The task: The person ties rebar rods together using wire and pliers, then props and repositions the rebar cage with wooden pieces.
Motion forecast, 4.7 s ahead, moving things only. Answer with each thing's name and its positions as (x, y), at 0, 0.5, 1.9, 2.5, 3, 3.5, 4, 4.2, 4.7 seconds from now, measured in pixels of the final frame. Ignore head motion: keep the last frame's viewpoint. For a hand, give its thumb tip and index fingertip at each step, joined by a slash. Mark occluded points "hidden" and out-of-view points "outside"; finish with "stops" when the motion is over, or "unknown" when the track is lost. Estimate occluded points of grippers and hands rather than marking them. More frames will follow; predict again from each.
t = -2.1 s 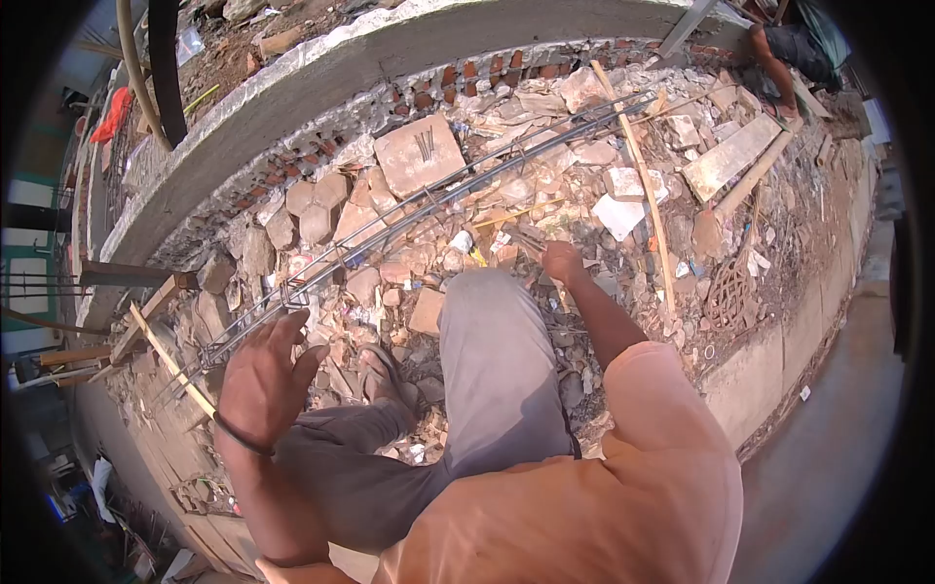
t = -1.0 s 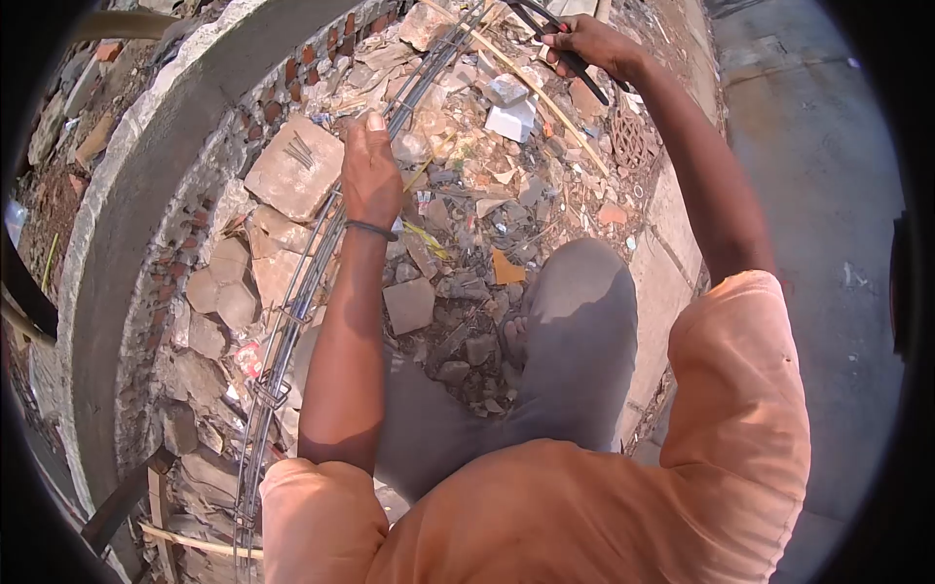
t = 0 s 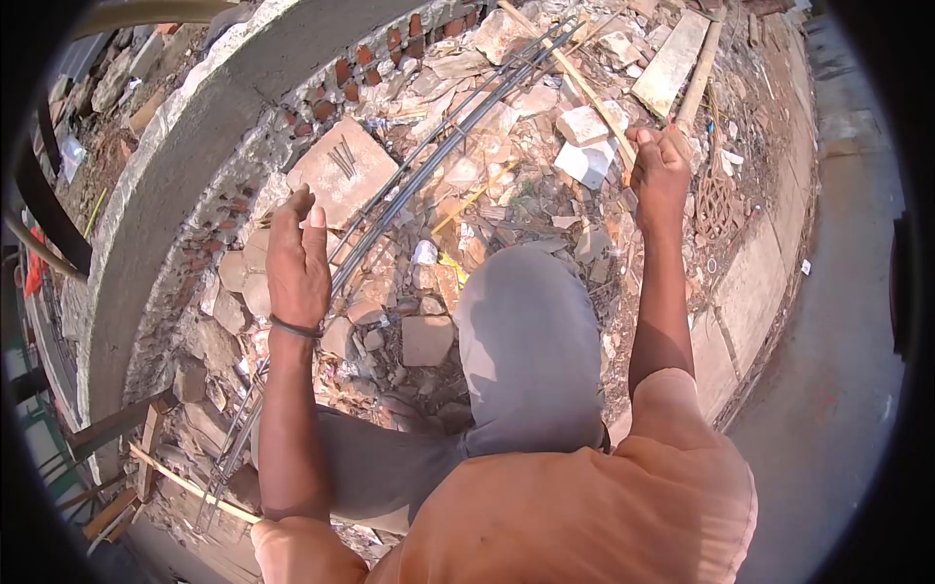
thin tie wire: (637, 153) (299, 125) (157, 250) (232, 179) (211, 189) (184, 224) (187, 188) (208, 203) (229, 189)
left hand: (315, 211)/(305, 194) (245, 112)/(288, 97) (138, 248)/(156, 227) (188, 178)/(207, 175) (163, 205)/(181, 188) (182, 250)/(177, 237) (148, 207)/(139, 196) (153, 198)/(178, 169) (182, 176)/(197, 167)
right hand: (644, 134)/(627, 135) (324, 101)/(304, 125) (155, 259)/(173, 266) (263, 170)/(266, 183) (238, 160)/(250, 181) (203, 199)/(217, 228) (240, 154)/(244, 182) (235, 191)/(249, 219) (244, 198)/(265, 215)

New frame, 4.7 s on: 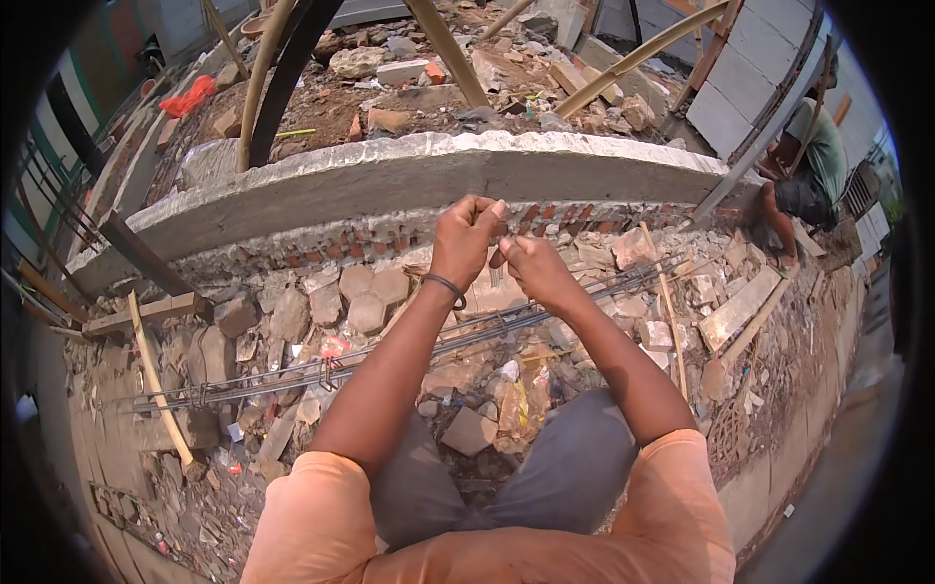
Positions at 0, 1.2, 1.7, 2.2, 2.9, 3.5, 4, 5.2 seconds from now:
thin tie wire: (504, 231) (507, 220) (385, 241) (320, 255) (316, 236) (383, 265) (514, 236) hidden
left hand: (503, 202)/(494, 203) (506, 204)/(505, 210) (272, 201)/(289, 188) (199, 231)/(210, 217) (209, 220)/(221, 206) (271, 171)/(280, 167) (385, 174)/(407, 171) (387, 158)/(399, 167)
right hand: (506, 242)/(499, 260) (506, 229)/(503, 227) (492, 275)/(488, 278) (472, 253)/(457, 248) (417, 258)/(413, 244) (458, 309)/(462, 304) (629, 274)/(587, 287) (583, 178)/(593, 188)

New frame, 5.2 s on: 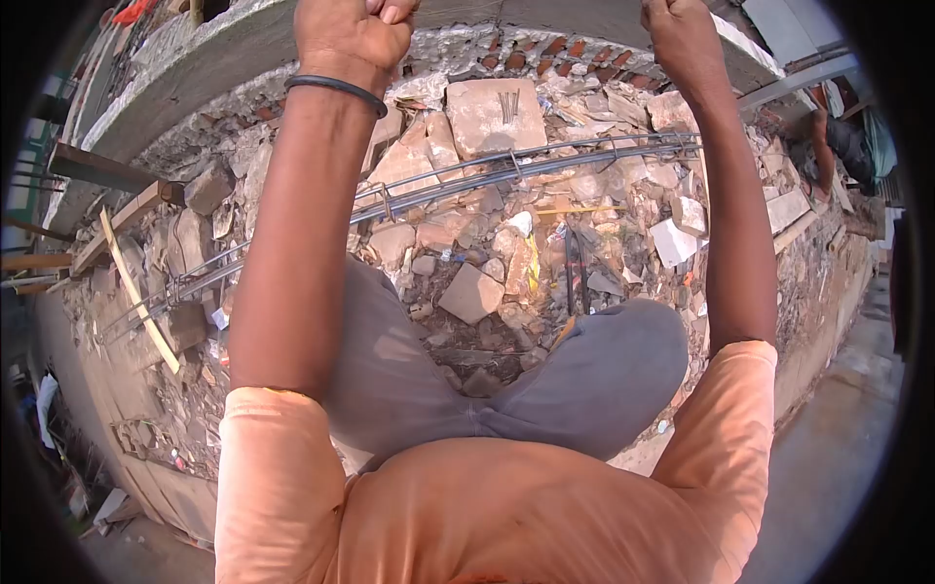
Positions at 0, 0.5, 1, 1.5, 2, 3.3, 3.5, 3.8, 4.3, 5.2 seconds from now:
thin tie wire: hidden (384, 97) (514, 31) (458, 59) (613, 90) (423, 227) (425, 227) (425, 234) (424, 226) (386, 212)
long steel rebar cage: (431, 182) (431, 182) (431, 182) (431, 182) (431, 182) (414, 204) (409, 202) (405, 197) (394, 196) (392, 195)
left hand: outside (259, 4)/(264, 3) outside outside (619, 54)/(614, 71) (387, 218)/(379, 179) (387, 219)/(381, 180) (387, 218)/(382, 178) (370, 205)/(368, 198) (374, 201)/(370, 204)
right hand: outside/(654, 16) (464, 145)/(460, 157) (552, 53)/(565, 72) (499, 92)/(487, 98) (666, 125)/(653, 108) (446, 235)/(438, 230) (449, 238)/(439, 233) (449, 249)/(442, 246) (462, 244)/(456, 237) (396, 214)/(394, 213)

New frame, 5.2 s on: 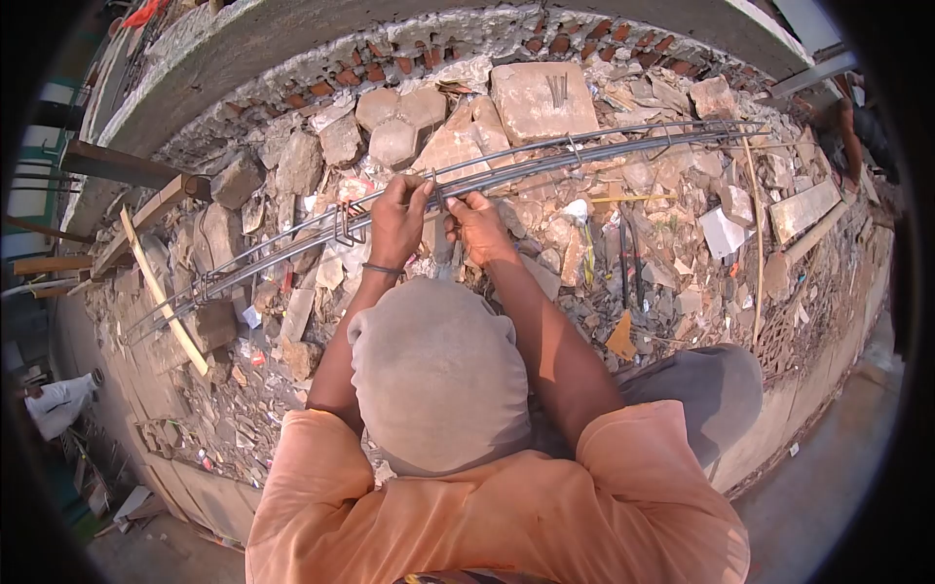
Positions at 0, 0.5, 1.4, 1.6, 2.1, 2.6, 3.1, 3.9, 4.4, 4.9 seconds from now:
long steel rebar cage: (435, 184) (430, 182) (430, 187) (429, 186) (432, 186) (406, 194) (425, 193) stops
left hand: (428, 186)/(423, 190) (433, 208)/(431, 201) (432, 216)/(416, 197) (438, 210)/(422, 189) (433, 197)/(421, 169) (421, 188)/(400, 176) (430, 195)/(410, 192) (425, 185)/(407, 185) (419, 198)/(404, 199) (428, 225)/(425, 196)

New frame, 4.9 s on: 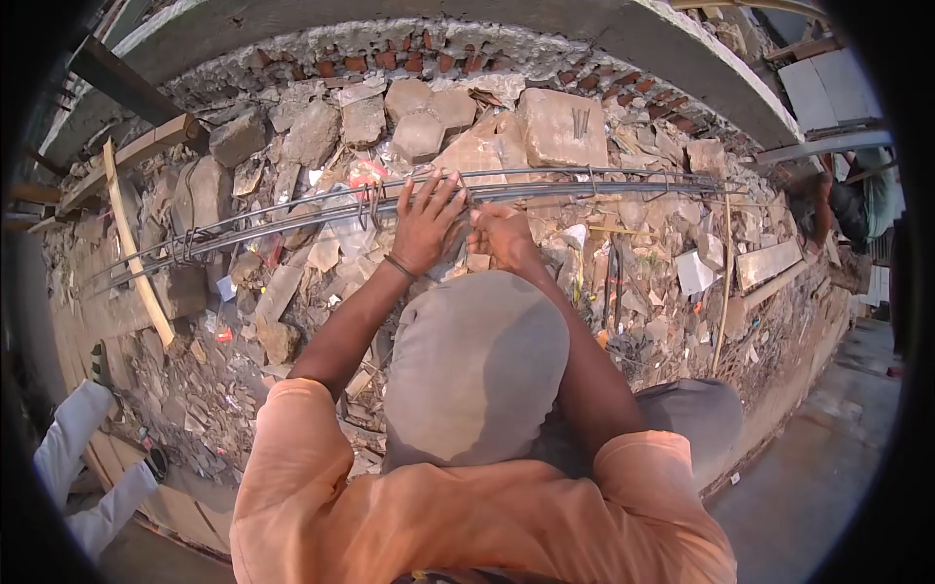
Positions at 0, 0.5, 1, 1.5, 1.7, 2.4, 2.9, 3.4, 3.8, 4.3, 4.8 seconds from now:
dark metal pliers: (614, 285) (613, 280) (612, 276) (611, 271) (611, 272) (520, 206) (507, 205) (492, 239) (495, 236) (483, 237) (517, 215)
thin tie wire: (469, 209) (460, 191) (476, 209) hidden hidden hidden hidden hidden hidden hidden (472, 202)
left hand: (457, 221)/(464, 193) (468, 215)/(470, 194) (465, 212)/(469, 193) (467, 208)/(472, 192) (465, 209)/(468, 187) (461, 206)/(463, 171) (453, 198)/(460, 172) (453, 201)/(462, 176) (454, 203)/(461, 173) (462, 204)/(462, 172) (460, 207)/(466, 208)
right hand: (475, 209)/(473, 216) (469, 210)/(468, 203) (486, 215)/(484, 224) (602, 290)/(624, 272) (604, 298)/(623, 277) (561, 223)/(563, 221) (553, 227)/(545, 193) (505, 268)/(517, 277) (505, 271)/(522, 252) (502, 252)/(506, 269) (543, 234)/(547, 231)

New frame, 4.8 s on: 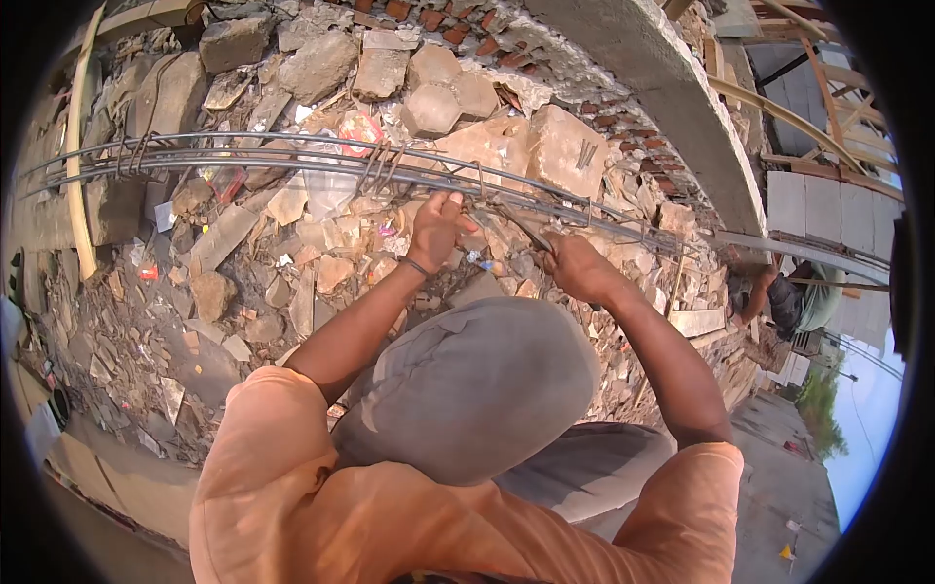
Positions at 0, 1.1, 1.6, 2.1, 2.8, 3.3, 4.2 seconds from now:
dark metal pliers: (529, 234) (502, 244) (506, 234) (518, 237) (519, 226) (516, 236) (534, 221)
left hand: (465, 203)/(468, 204) (473, 196)/(483, 194) (471, 198)/(480, 196) (456, 210)/(454, 162) (461, 205)/(467, 164) (462, 201)/(468, 165) (461, 207)/(459, 173)
right hand: (546, 259)/(547, 256) (502, 281)/(501, 286) (517, 257)/(526, 271) (519, 281)/(530, 273) (547, 259)/(552, 239) (526, 268)/(529, 265) (559, 241)/(573, 222)

